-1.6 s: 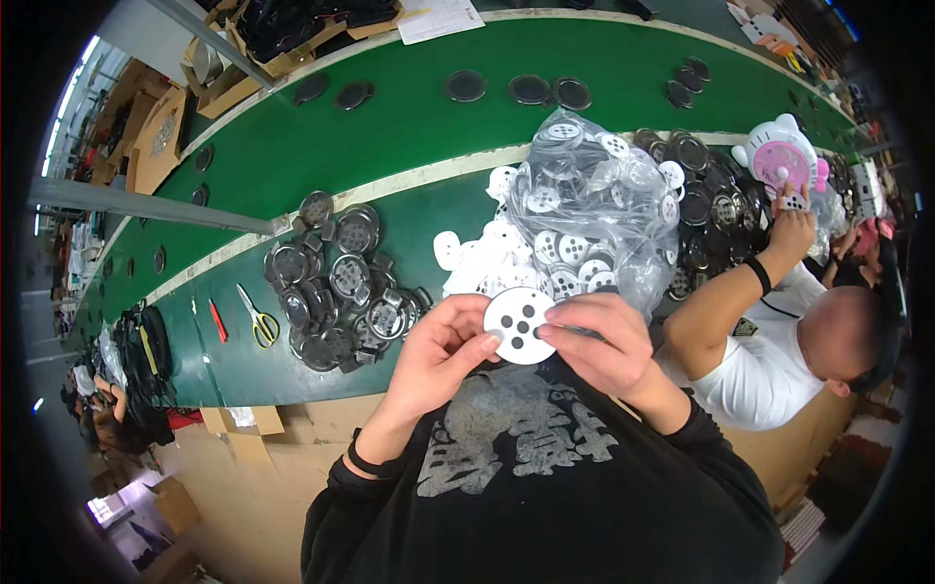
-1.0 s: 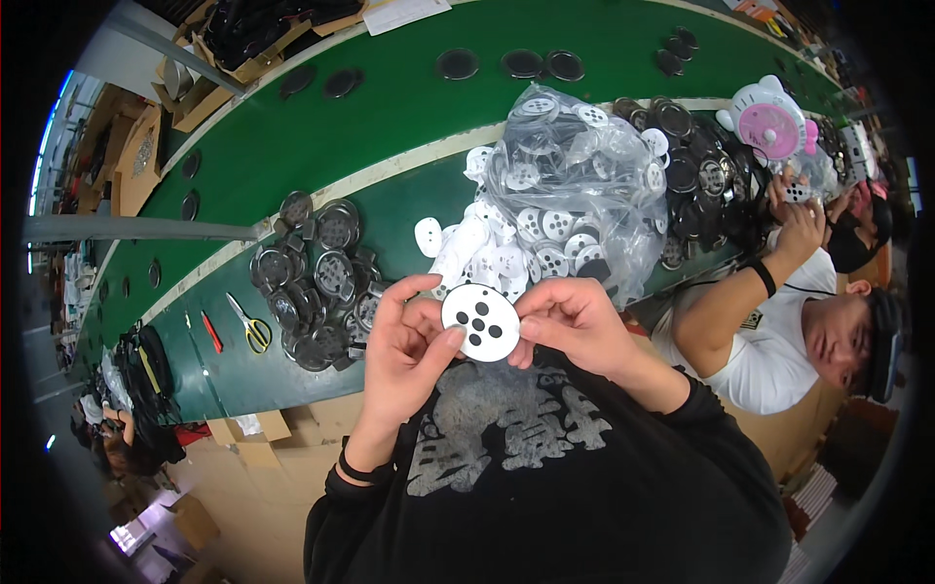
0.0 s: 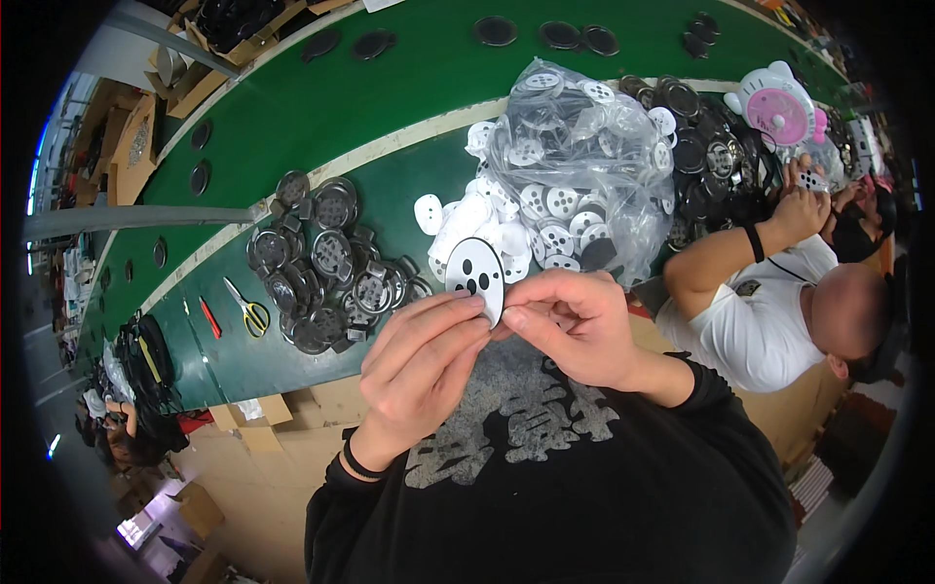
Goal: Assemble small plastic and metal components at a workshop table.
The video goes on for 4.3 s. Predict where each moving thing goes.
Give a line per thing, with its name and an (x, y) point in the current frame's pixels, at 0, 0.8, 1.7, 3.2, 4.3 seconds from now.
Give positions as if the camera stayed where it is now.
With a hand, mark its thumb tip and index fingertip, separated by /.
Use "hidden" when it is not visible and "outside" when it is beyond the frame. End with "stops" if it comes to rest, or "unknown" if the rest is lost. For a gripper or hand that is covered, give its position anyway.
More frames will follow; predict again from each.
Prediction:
white perforated backing paper: (476, 282) (449, 297) (445, 301) (458, 304) (452, 299)
black round adhesive pad: (476, 282) (449, 299) (444, 303) (456, 304) (449, 300)
left hand: (478, 332)/(478, 315) (478, 318)/(435, 248) (475, 319)/(436, 248) (475, 315)/(464, 259) (479, 317)/(444, 250)
right hand: (514, 320)/(501, 309) (509, 320)/(490, 307) (502, 323)/(482, 313) (504, 327)/(482, 318) (502, 322)/(488, 313)

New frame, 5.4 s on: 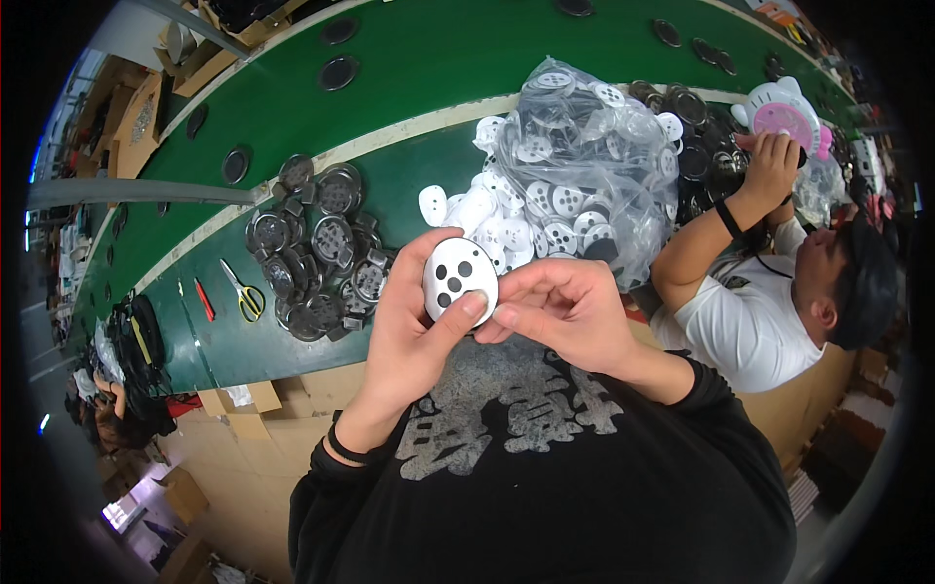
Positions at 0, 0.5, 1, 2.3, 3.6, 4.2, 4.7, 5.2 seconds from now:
white perforated backing paper: (460, 283) (461, 285) (460, 283) (470, 257) (457, 259) (404, 201) stops
black round adhesive pad: (457, 283) (459, 285) (458, 284) (471, 256) (496, 263) (508, 238) (483, 258) (484, 280)
left hand: (482, 297)/(454, 235) (479, 295)/(460, 237) (490, 300)/(456, 236) (485, 301)/(481, 270) (429, 265)/(425, 256) (451, 244)/(460, 219) (467, 287)/(460, 264) (458, 297)/(462, 283)
right hand: (505, 312)/(492, 299) (506, 311)/(487, 300) (509, 308)/(497, 297) (510, 285)/(502, 280) (524, 276)/(522, 274) (536, 255)/(533, 256) (520, 264)/(520, 246) (508, 286)/(511, 270)

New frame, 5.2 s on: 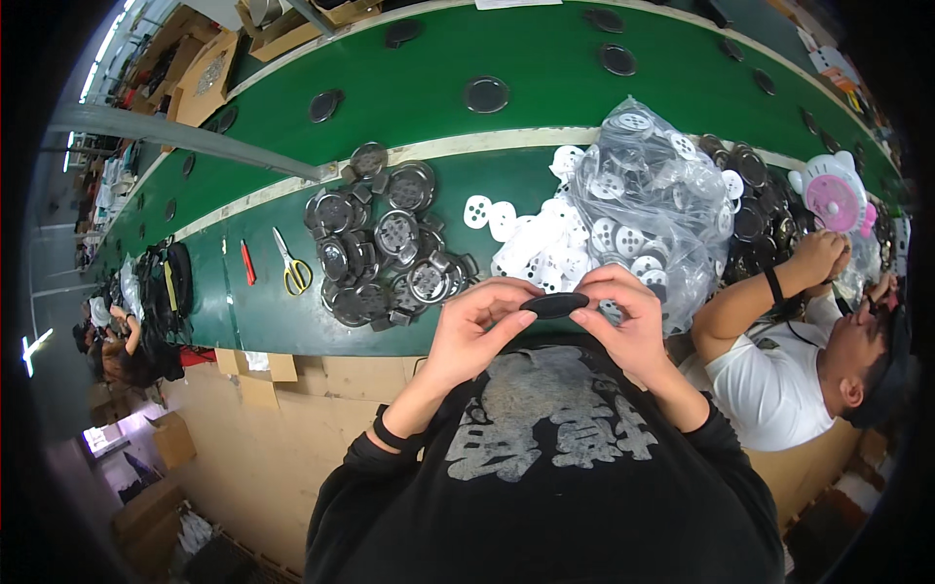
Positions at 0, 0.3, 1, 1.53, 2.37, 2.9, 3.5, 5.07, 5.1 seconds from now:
black round adhesive pad: (554, 304) (556, 299) (604, 267) (589, 308) (562, 365) (566, 374) (569, 371) (583, 387) (583, 386)
smoky translucent plastic disc: (396, 232) (396, 232) (399, 229) (443, 251) (550, 323) (554, 333) (560, 341) (582, 363) (582, 363)
left hand: (527, 315)/(533, 303) (527, 314)/(533, 301) (414, 261)/(399, 237) (400, 256)/(397, 230) (491, 361)/(481, 317) (493, 376)/(474, 333) (501, 389)/(482, 344) (511, 408)/(506, 386) (510, 409)/(506, 387)
right hand: (574, 314)/(580, 300) (579, 303)/(586, 292) (623, 280)/(626, 277) (609, 309)/(613, 302) (591, 373)/(598, 350) (591, 379)/(598, 352) (596, 375)/(598, 348) (602, 383)/(605, 358) (602, 383)/(606, 358)

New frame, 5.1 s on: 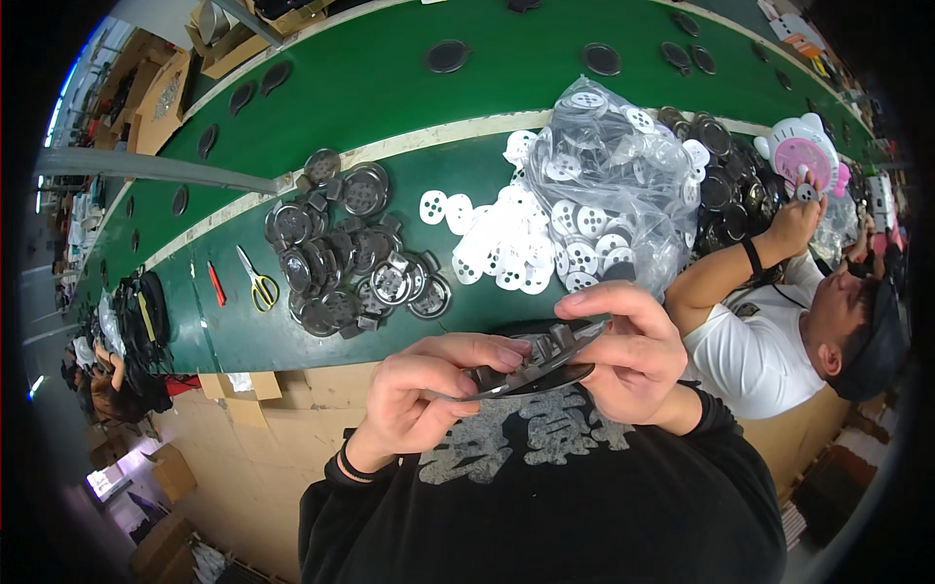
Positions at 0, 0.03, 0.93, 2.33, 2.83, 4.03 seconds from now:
black round adhesive pad: (544, 381) (543, 381) (544, 377) (525, 355) (524, 346) (542, 384)
smoky translucent plastic disc: (532, 359) (531, 359) (532, 361) (516, 314) (515, 320) (536, 371)
left hand: (467, 411)/(459, 389) (466, 412)/(459, 389) (473, 410)/(468, 394) (458, 364)/(440, 316) (465, 368)/(445, 332) (469, 414)/(465, 392)
right hand: (564, 375)/(564, 349) (564, 376)/(564, 349) (564, 369)/(569, 343) (560, 360)/(564, 339) (557, 352)/(559, 328) (563, 378)/(570, 355)

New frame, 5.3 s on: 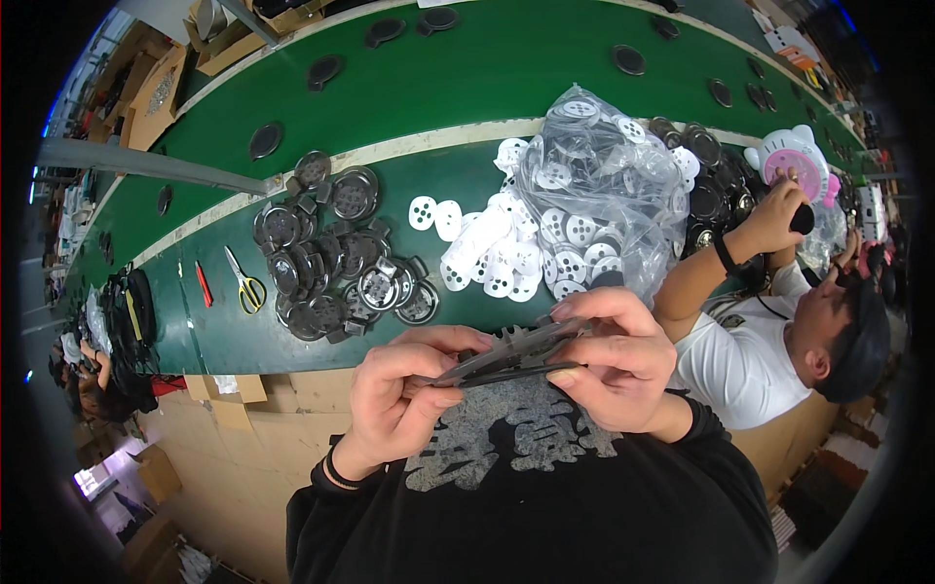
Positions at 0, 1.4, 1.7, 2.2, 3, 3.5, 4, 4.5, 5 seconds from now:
black round adhesive pad: (519, 374) (533, 397) (535, 400) (535, 399) (483, 286) (491, 284) (496, 292) (477, 282) (458, 256)
smoky translucent plastic disc: (508, 355) (528, 384) (529, 387) (529, 386) (481, 286) (491, 284) (496, 292) (475, 280) (452, 255)
left hand: (458, 400)/(441, 361) (464, 428)/(463, 409) (459, 428)/(461, 409) (459, 429)/(463, 411) (456, 271)/(451, 279) (447, 270)/(466, 252) (461, 290)/(472, 251) (445, 297)/(438, 248) (448, 300)/(423, 240)
right hand: (548, 378)/(552, 349) (561, 383)/(564, 364) (561, 382)/(565, 363) (558, 383)/(565, 364) (521, 270)/(555, 240) (524, 270)/(506, 296) (526, 294)/(506, 301) (534, 293)/(535, 253) (503, 307)/(498, 248)

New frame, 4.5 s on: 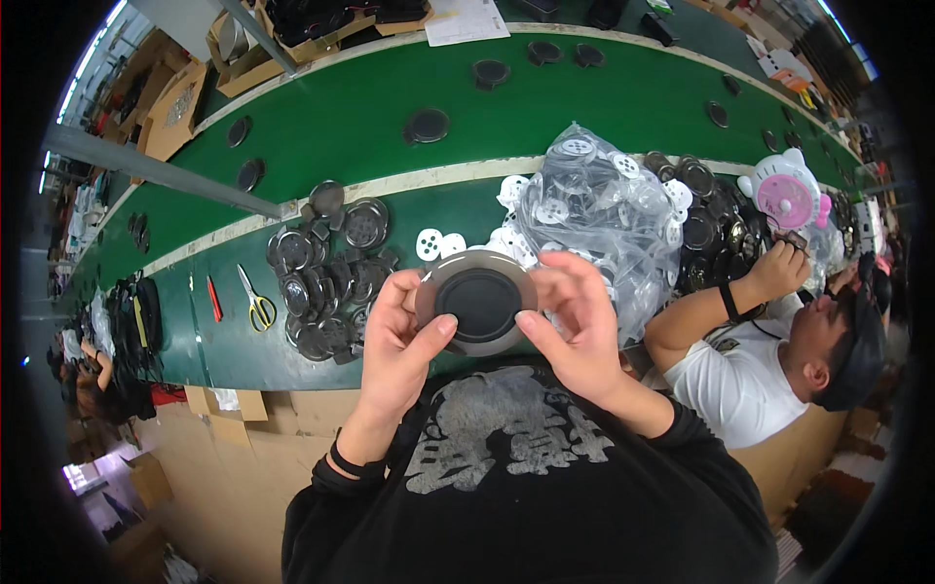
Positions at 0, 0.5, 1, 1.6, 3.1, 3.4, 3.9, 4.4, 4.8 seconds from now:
black round adhesive pad: (478, 304) (462, 281) (491, 288) (467, 266) (467, 297) (475, 300) (490, 294) (480, 296) (480, 289)
smoky translucent plastic disc: (476, 302) (456, 280) (485, 289) (461, 264) (483, 285) (478, 275) (488, 284) (481, 279) (482, 274)
left hand: (449, 317)/(445, 274) (453, 319)/(431, 267) (488, 318)/(474, 285) (469, 295)/(449, 246) (464, 306)/(456, 267) (458, 302)/(450, 259) unknown
right hand: (528, 313)/(529, 279) (500, 326)/(497, 275) (508, 281)/(508, 268) (500, 265)/(503, 246) (510, 311)/(518, 300) (506, 312)/(512, 298) (524, 293)/(555, 270) (525, 290)/(523, 273) (516, 289)/(518, 274)

